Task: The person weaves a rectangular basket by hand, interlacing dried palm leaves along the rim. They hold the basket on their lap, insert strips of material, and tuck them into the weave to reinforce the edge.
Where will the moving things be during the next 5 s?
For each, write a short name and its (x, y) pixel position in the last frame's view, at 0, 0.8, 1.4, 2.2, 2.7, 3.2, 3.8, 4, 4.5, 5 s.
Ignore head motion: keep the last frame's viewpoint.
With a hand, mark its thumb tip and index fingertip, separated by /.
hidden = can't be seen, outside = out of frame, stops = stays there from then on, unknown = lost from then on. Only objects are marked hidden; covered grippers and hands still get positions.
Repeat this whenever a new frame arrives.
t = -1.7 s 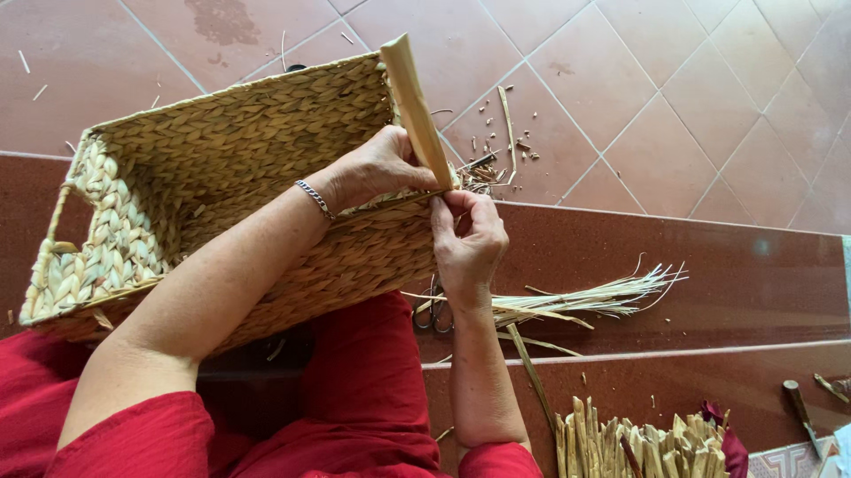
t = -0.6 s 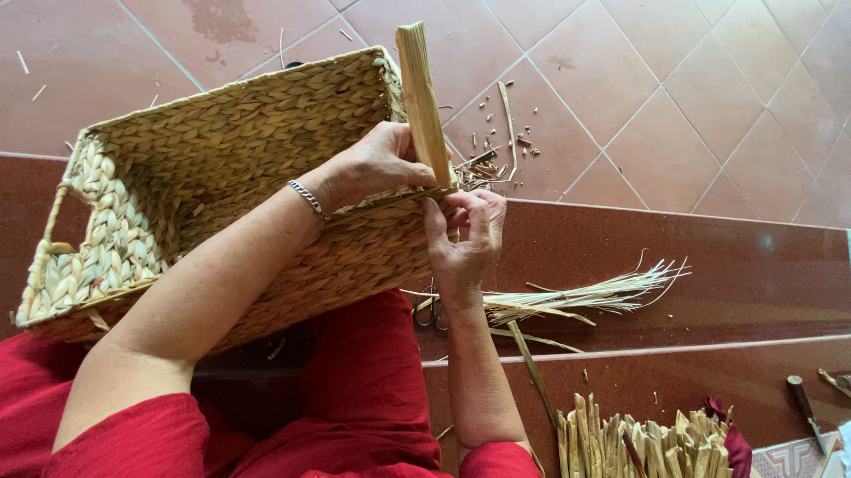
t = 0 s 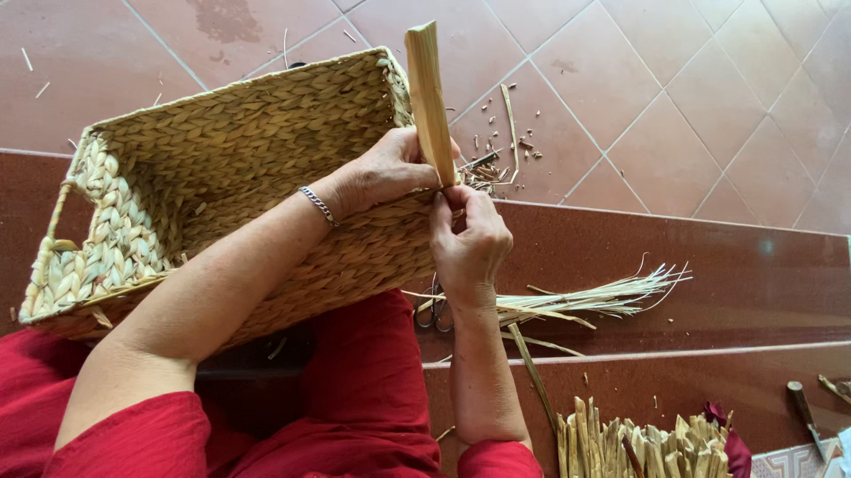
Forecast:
rectangular woven basket: (239, 203) (247, 205) (247, 215) (279, 218) (279, 238) (280, 223) stops
flat dried palm leaf strip: (431, 104) (453, 166) (413, 283) (435, 244) (427, 170) (418, 164) (434, 189) (393, 163) (269, 8) (275, 1)
left hand: (447, 178)/(457, 157) (431, 180)/(436, 160) (414, 208)/(414, 203) (303, 273)/(292, 269) (341, 233)/(311, 227) (398, 76)/(393, 70) (400, 91)/(404, 43) (398, 68)/(396, 45) (282, 5)/outside (249, 7)/outside
right hand: (441, 195)/(448, 192) (443, 253)/(445, 256) (394, 416)/(395, 411) (467, 224)/(460, 210) (426, 176)/(435, 164) (415, 160)/(428, 173) (435, 169)/(434, 184) (424, 142)/(421, 151) (411, 81)/(426, 48) (405, 81)/(419, 51)

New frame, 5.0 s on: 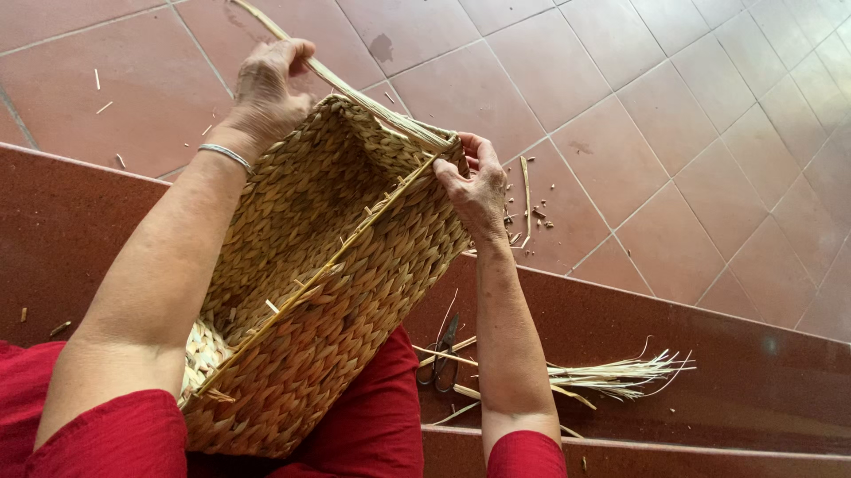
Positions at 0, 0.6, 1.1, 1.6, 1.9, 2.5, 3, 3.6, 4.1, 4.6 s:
flat dried palm leaf strip: (339, 84) (381, 87) (393, 99) (395, 98) (399, 95) (403, 92) (406, 94) (428, 119) (442, 200) (430, 253)
left hand: (316, 85)/(318, 50) (373, 93)/(388, 117) (417, 144)/(409, 131) (420, 144)/(422, 135) (422, 143)/(424, 137) (424, 150)/(427, 143) (426, 145)/(425, 139) (428, 140)/(424, 141) (434, 142)/(433, 140) (450, 166)/(459, 150)
right hand: (442, 165)/(459, 140) (443, 162)/(462, 133) (438, 163)/(459, 133) (438, 163)/(459, 133) (441, 163)/(462, 132) (440, 163)/(451, 159) (438, 165)/(449, 162) (457, 198)/(459, 204) (445, 285)/(447, 289) (423, 348)/(422, 353)

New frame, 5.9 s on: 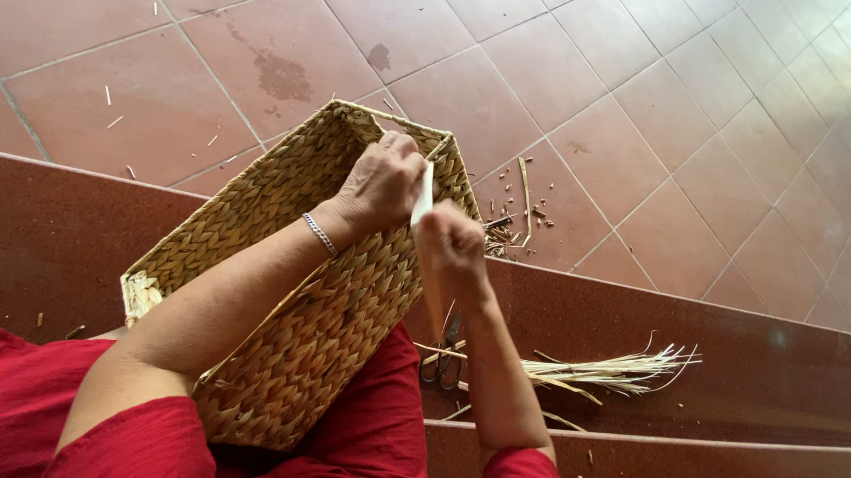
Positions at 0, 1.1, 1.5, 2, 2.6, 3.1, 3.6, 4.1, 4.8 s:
flat dried palm leaf strip: (427, 239) (355, 128) (375, 119) (381, 127) (386, 129) (397, 128) (412, 197) (412, 249) (417, 262)
left hand: (425, 172)/(416, 169) (336, 145)/(328, 105) (350, 111)/(364, 138) (403, 161)/(405, 150) (401, 163)/(403, 149) (407, 150)/(401, 162) (403, 165)/(404, 160) (409, 177)/(417, 151) (404, 177)/(406, 172)
right hand: (434, 215)/(421, 237) (424, 178)/(463, 128) (425, 177)/(458, 128) (421, 176)/(458, 128) (420, 182)/(425, 172) (422, 182)/(424, 188) (429, 272)/(429, 279) (425, 326)/(424, 333) (407, 244)/(405, 258)

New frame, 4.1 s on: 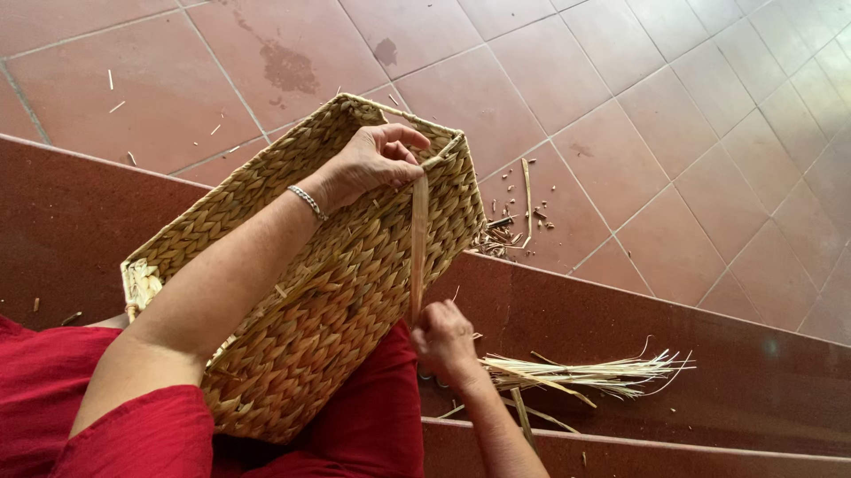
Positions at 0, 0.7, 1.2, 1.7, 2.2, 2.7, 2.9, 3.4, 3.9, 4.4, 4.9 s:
flat dried palm leaf strip: (419, 246) (424, 258) (426, 238) (402, 203) (356, 120) (374, 137) (364, 141) (391, 137) (401, 140) (409, 136) (430, 145)
left hand: (420, 173)/(429, 147) (414, 173)/(416, 168) (432, 173)/(420, 170) (419, 178)/(418, 175) (364, 111)/(366, 122) (365, 130)/(359, 105) (321, 121)/(312, 126) (397, 154)/(397, 150) (412, 165)/(413, 151) (413, 158)/(414, 150) (412, 175)/(414, 170)
right hand: (427, 323)/(427, 330) (415, 240)/(412, 254) (419, 252)/(413, 264) (439, 211)/(415, 217) (428, 176)/(481, 135) (427, 169)/(480, 132) (427, 181)/(480, 135) (426, 186)/(479, 133) (432, 186)/(477, 135) (425, 181)/(466, 146) (432, 183)/(433, 190)

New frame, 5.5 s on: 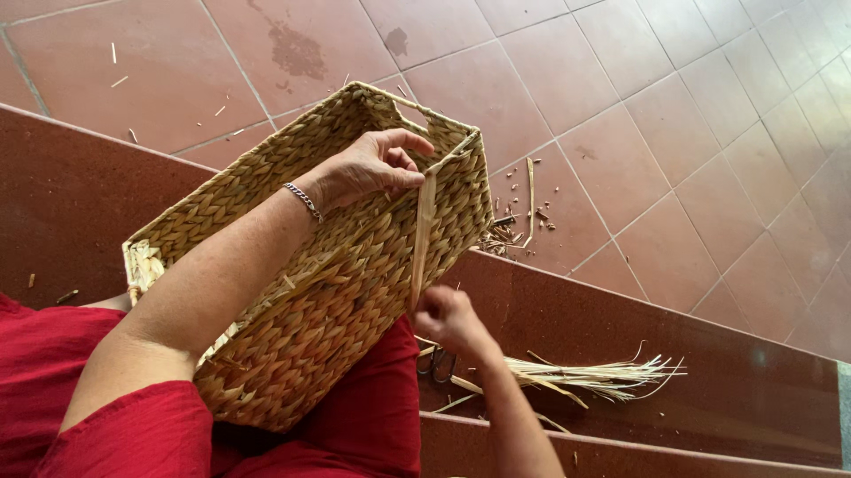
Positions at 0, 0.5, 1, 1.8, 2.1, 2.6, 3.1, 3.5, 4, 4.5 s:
flat dried palm leaf strip: (423, 239) (425, 249) (422, 253) (404, 242) (349, 122) (360, 141) (387, 136) (403, 149) (415, 156) (411, 160)
left hand: (421, 179)/(431, 151) (423, 181)/(422, 187) (431, 178)/(423, 174) (427, 183)/(417, 185) (411, 147)/(417, 171) (326, 109)/(274, 57) (356, 125)/(362, 153) (406, 172)/(408, 156) (417, 178)/(420, 162) (413, 176)/(412, 163)
right hand: (424, 316)/(422, 321) (433, 268)/(439, 251) (424, 241)/(421, 259) (420, 222)/(432, 221) (440, 176)/(498, 130) (423, 191)/(490, 135) (430, 196)/(490, 134) (424, 193)/(488, 135) (418, 188)/(487, 135) (421, 190)/(489, 142)

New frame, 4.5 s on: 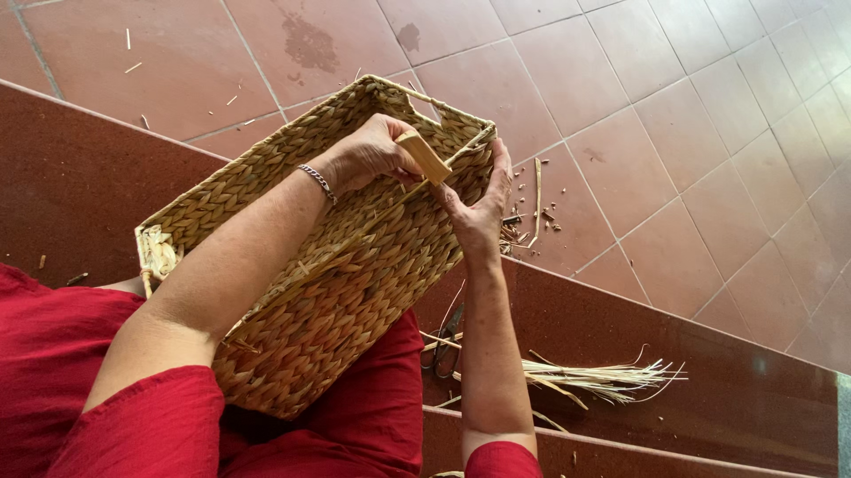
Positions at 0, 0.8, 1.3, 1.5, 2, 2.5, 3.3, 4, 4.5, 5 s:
flat dried palm leaf strip: (424, 154) (440, 160) (419, 240) (420, 243) (420, 238) (429, 237) (368, 135) (379, 162) (399, 159) (410, 160)
left hand: (425, 169)/(425, 156) (420, 179)/(431, 152) (426, 187)/(441, 154) (427, 183)/(437, 179) (442, 178)/(425, 180) (444, 182)/(427, 178) (407, 149)/(416, 181) (358, 189)/(353, 156) (387, 159)/(393, 166) (410, 186)/(415, 169)
right hand: (433, 183)/(500, 139) (441, 204)/(440, 208) (421, 309)/(419, 313) (413, 311)/(414, 311) (415, 250)/(407, 266) (418, 257)/(412, 271) (433, 175)/(494, 128) (426, 202)/(487, 144) (430, 207)/(485, 145) (416, 197)/(483, 150)

